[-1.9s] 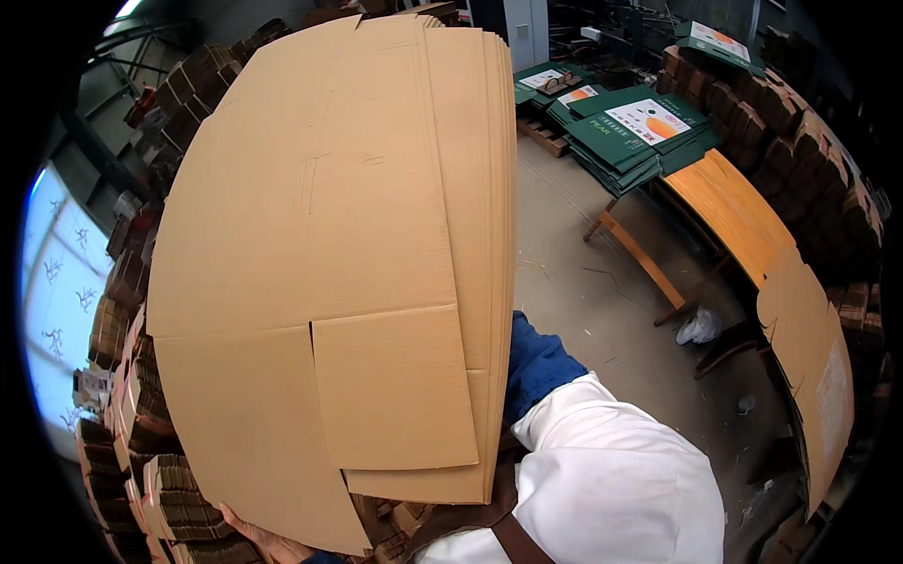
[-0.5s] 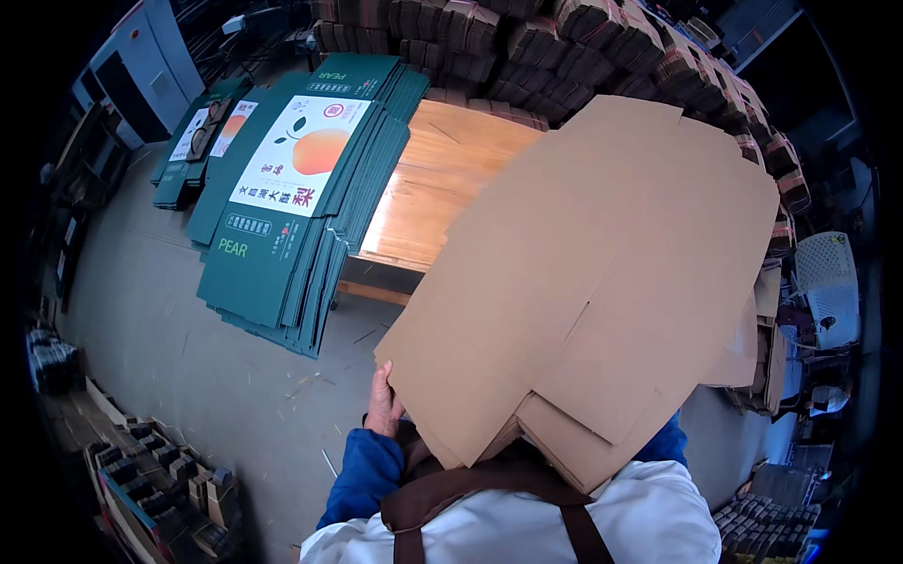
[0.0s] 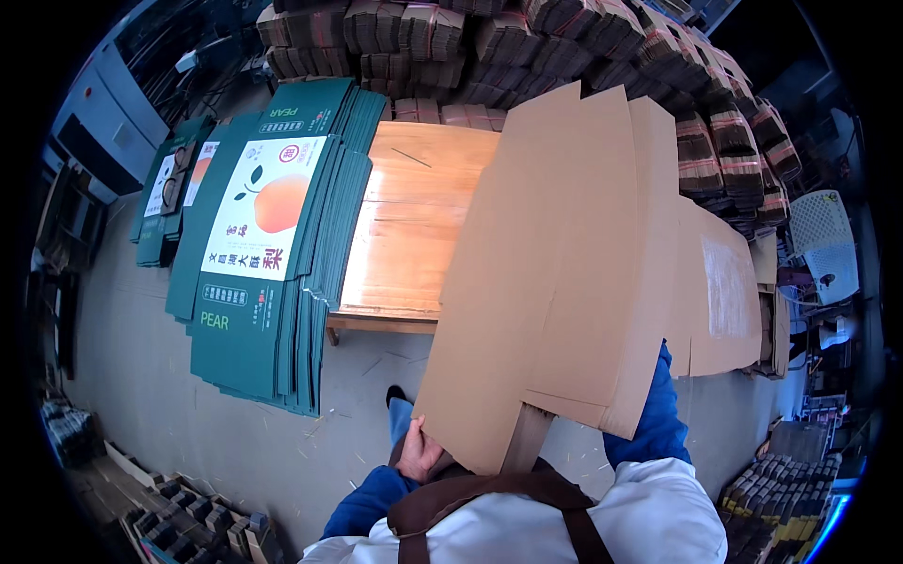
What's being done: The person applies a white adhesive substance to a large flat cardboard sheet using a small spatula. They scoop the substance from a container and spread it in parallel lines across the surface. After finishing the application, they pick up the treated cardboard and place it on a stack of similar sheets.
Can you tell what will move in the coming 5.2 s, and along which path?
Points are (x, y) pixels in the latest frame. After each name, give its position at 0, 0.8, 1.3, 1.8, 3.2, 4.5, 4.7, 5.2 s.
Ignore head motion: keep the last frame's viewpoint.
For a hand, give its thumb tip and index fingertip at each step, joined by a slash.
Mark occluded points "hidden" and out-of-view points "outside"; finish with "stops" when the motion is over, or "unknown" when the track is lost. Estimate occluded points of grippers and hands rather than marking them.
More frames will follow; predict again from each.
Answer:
stack of flat green pear cartons with brown backs: (557, 275) (517, 231) (466, 249) (470, 242) (460, 221) (235, 237) (244, 233) (251, 236)
left hand: (422, 411)/(440, 403) (519, 219)/(507, 186) (552, 210)/(492, 130) (491, 198)/(459, 111) (470, 203)/(452, 130) (198, 238)/(198, 235) (200, 237)/(221, 243) (211, 244)/(226, 245)

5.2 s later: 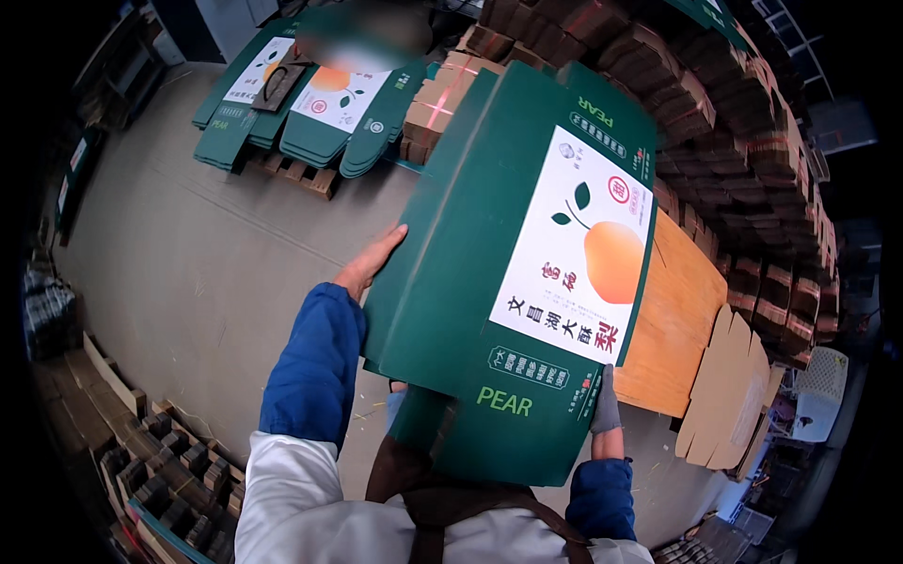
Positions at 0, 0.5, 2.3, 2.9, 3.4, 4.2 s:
stack of flat green pear cartons with brown backs: (515, 268) (549, 271) (575, 283) stops
single flat green pear carton sheet: hidden hidden (547, 256) (536, 257) (573, 284) (586, 299)
left hand: (406, 225)/(408, 224) (411, 227)/(410, 214) (409, 192)/(398, 180) (411, 180)/(401, 176) (484, 184)/(482, 177) (524, 377)/(527, 353)
right hand: (608, 364)/(584, 363) (589, 368)/(576, 377) (599, 316)/(618, 307) (614, 320)/(603, 325) (635, 360)/(627, 353) (632, 347)/(628, 349)

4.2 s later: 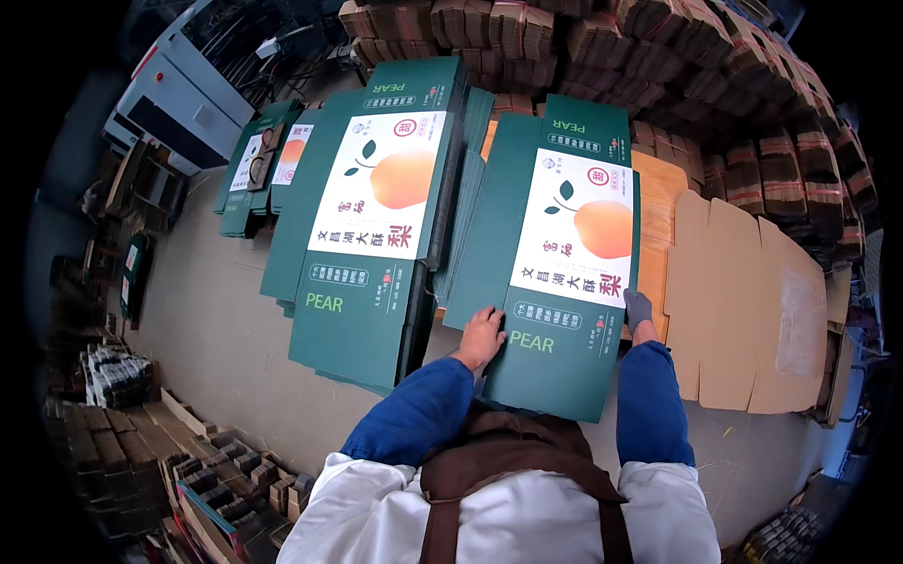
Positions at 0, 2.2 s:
single flat green pear carton sheet: (557, 254) (619, 256)
right hand: (632, 292)/(631, 296) (766, 398)/(769, 399)

